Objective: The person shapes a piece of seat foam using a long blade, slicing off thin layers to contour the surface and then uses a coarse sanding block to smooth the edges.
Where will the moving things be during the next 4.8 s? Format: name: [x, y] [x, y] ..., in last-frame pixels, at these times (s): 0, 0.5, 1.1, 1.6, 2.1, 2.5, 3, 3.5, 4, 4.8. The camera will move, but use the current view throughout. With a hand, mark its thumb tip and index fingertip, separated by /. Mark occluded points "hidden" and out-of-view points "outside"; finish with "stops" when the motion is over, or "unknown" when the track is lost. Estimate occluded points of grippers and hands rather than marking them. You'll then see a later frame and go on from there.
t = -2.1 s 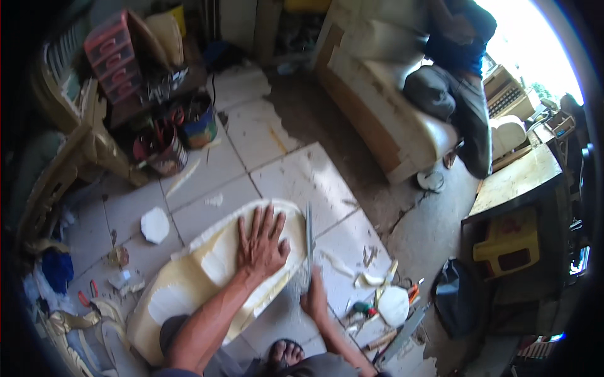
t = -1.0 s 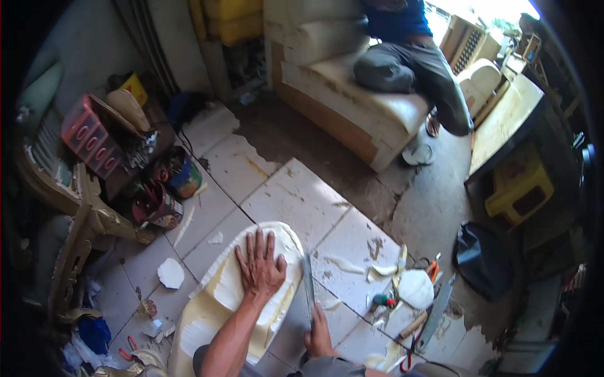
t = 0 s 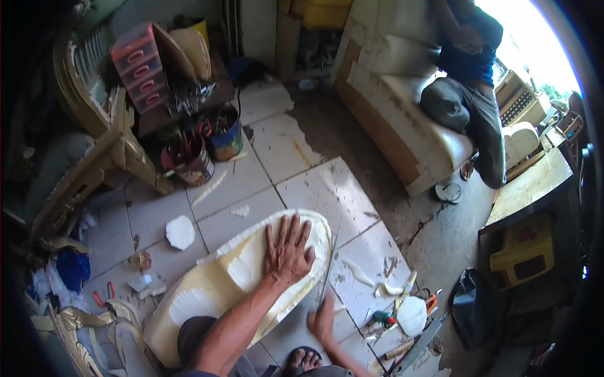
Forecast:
cream and white seat foam: [240, 283] [241, 278] [245, 274] [252, 274] [250, 277] [263, 272] [283, 264] [287, 266] [300, 229] [299, 224]
flat metal sanding rasp: [327, 278] [308, 280] [302, 294] [340, 280] [327, 197] [373, 229] [388, 289] [370, 247] [391, 231] [358, 280]
left hand: [307, 253]/[304, 224] [297, 247]/[295, 218] [295, 247]/[294, 219] [322, 268]/[326, 247] [274, 315]/[267, 280] [297, 316]/[313, 289] [290, 310]/[306, 281] [313, 306]/[314, 282] [331, 273]/[335, 250] [304, 247]/[296, 226]
right hand: [309, 309]/[323, 285] [293, 308]/[310, 284] [286, 315]/[304, 292] [328, 301]/[349, 290] [314, 239]/[328, 225] [357, 258]/[369, 240] [360, 311]/[376, 296] [375, 276]/[386, 257] [389, 257]/[401, 239] [351, 290]/[350, 283]

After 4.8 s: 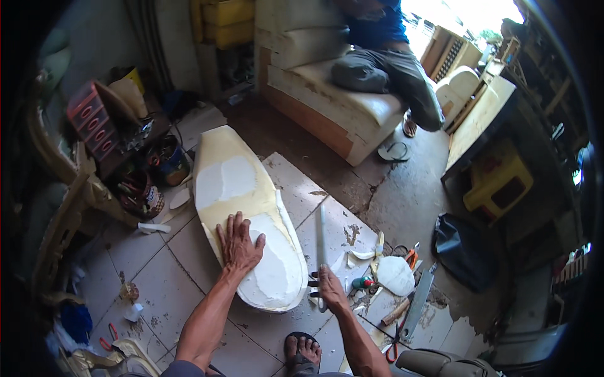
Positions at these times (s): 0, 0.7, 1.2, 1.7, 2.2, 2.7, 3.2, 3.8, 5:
cream and white seat foam: [248, 219] [237, 208] stops
flat metal sanding rasp: [322, 256] [290, 260] [313, 275] stops
long knife with wooden handle: [404, 303] [404, 303] [401, 302] [383, 295] [285, 251] [279, 238] [282, 230] [280, 238] [285, 277]
left hand: [258, 238]/[246, 221] [255, 222]/[241, 201] [248, 227]/[238, 205] [268, 247]/[264, 228] [270, 248]/[269, 227] [269, 249]/[268, 227] [269, 250]/[268, 227] [267, 250]/[267, 227] [273, 257]/[263, 228]
right hand: [315, 266]/[316, 261] [302, 281]/[294, 289] [370, 322]/[382, 318] [367, 312]/[360, 313] [283, 287]/[292, 264] [280, 289]/[287, 265] [282, 286]/[287, 263] [283, 295]/[290, 273] [283, 331]/[291, 309]

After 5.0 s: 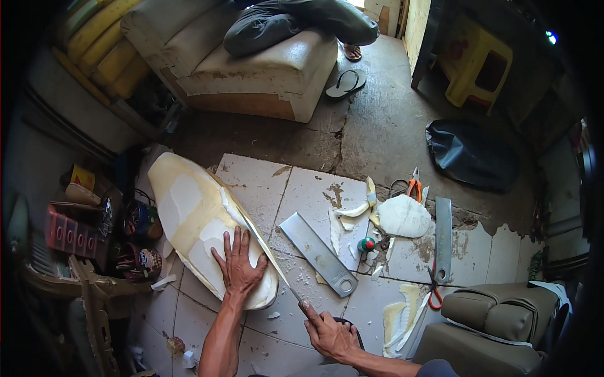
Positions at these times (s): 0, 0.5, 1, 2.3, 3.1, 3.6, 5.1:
cream and white seat foam: [211, 231] [213, 231] [209, 226] [215, 220] [212, 220] [211, 215] [204, 212]
long knife with wooden handle: [281, 275] [274, 267] [293, 259] [278, 252] [274, 256] [270, 229] [336, 179]
left hand: [266, 257]/[245, 234] [263, 257]/[245, 232] [260, 243]/[241, 222] [250, 242]/[244, 221] [250, 240]/[245, 219] [247, 228]/[242, 208] [251, 230]/[244, 210]
right hand: [305, 327]/[304, 302] [300, 320]/[297, 296] [309, 299]/[309, 286] [292, 281]/[280, 295] [292, 289]/[279, 297] [286, 259]/[278, 273] [323, 277]/[327, 250]

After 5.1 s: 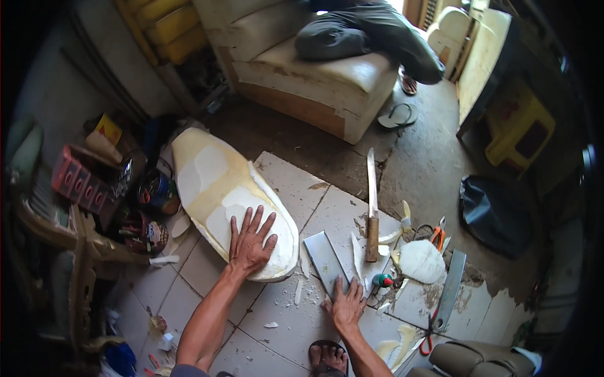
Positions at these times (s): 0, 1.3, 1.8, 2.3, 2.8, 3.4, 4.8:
flat metal sanding rasp: [329, 270] [325, 254] [314, 294] [319, 269] [319, 236] [317, 233] [303, 267]
left hand: [278, 237]/[275, 215] [292, 232]/[287, 209] [294, 237]/[289, 213] [294, 237]/[290, 212] [291, 236]/[287, 211] [289, 235]/[285, 211] [276, 238]/[275, 213]
right hand: [331, 299]/[342, 275] [317, 288]/[321, 280] [313, 296]/[319, 290] [317, 297]/[322, 289] [315, 280]/[316, 281] [312, 279]/[315, 276] [291, 302]/[299, 281]

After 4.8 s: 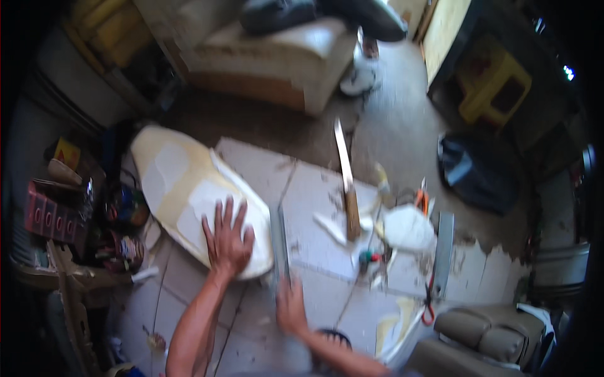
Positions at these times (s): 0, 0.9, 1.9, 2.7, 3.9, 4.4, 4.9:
flat metal sanding rasp: [280, 256] [282, 281] [283, 233] [303, 283] [314, 252] [300, 203] [305, 294]
left hand: [247, 230]/[242, 203] [247, 230]/[241, 204] [253, 225]/[245, 198] [264, 220]/[255, 195] [271, 223]/[261, 197] [270, 223]/[260, 197] [265, 223]/[256, 198]
right hand: [277, 296]/[280, 272] [281, 300]/[280, 281] [285, 283]/[287, 264] [303, 285]/[308, 273] [316, 288]/[319, 275] [308, 261]/[309, 256] [305, 282]/[307, 270]

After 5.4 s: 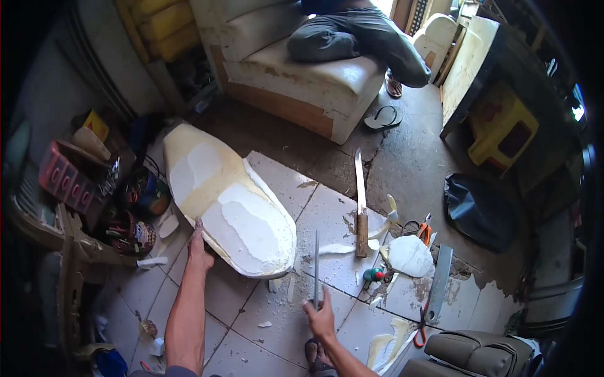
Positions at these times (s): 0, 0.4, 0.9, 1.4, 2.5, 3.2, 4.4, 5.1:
cream and white seat foam: [229, 202] [258, 222] [291, 251] [270, 287] [233, 319] [235, 318] [233, 318] [232, 312]
flat metal sanding rasp: [317, 275] [353, 262] [431, 208] [355, 162] [314, 254] [306, 225] [315, 259] [300, 224]
left hand: [203, 220]/[199, 226] [235, 246]/[241, 248] [328, 286]/[331, 283] [337, 302]/[346, 299] [301, 278]/[292, 260] [297, 270]/[288, 249] [295, 266]/[285, 245] [295, 266]/[284, 245]
right hand: [302, 300]/[320, 288] [324, 279]/[323, 279] [411, 238]/[424, 222] [361, 213]/[355, 187] [320, 282]/[316, 270] [326, 282]/[325, 276] [321, 279]/[317, 273] [317, 260]/[315, 259]

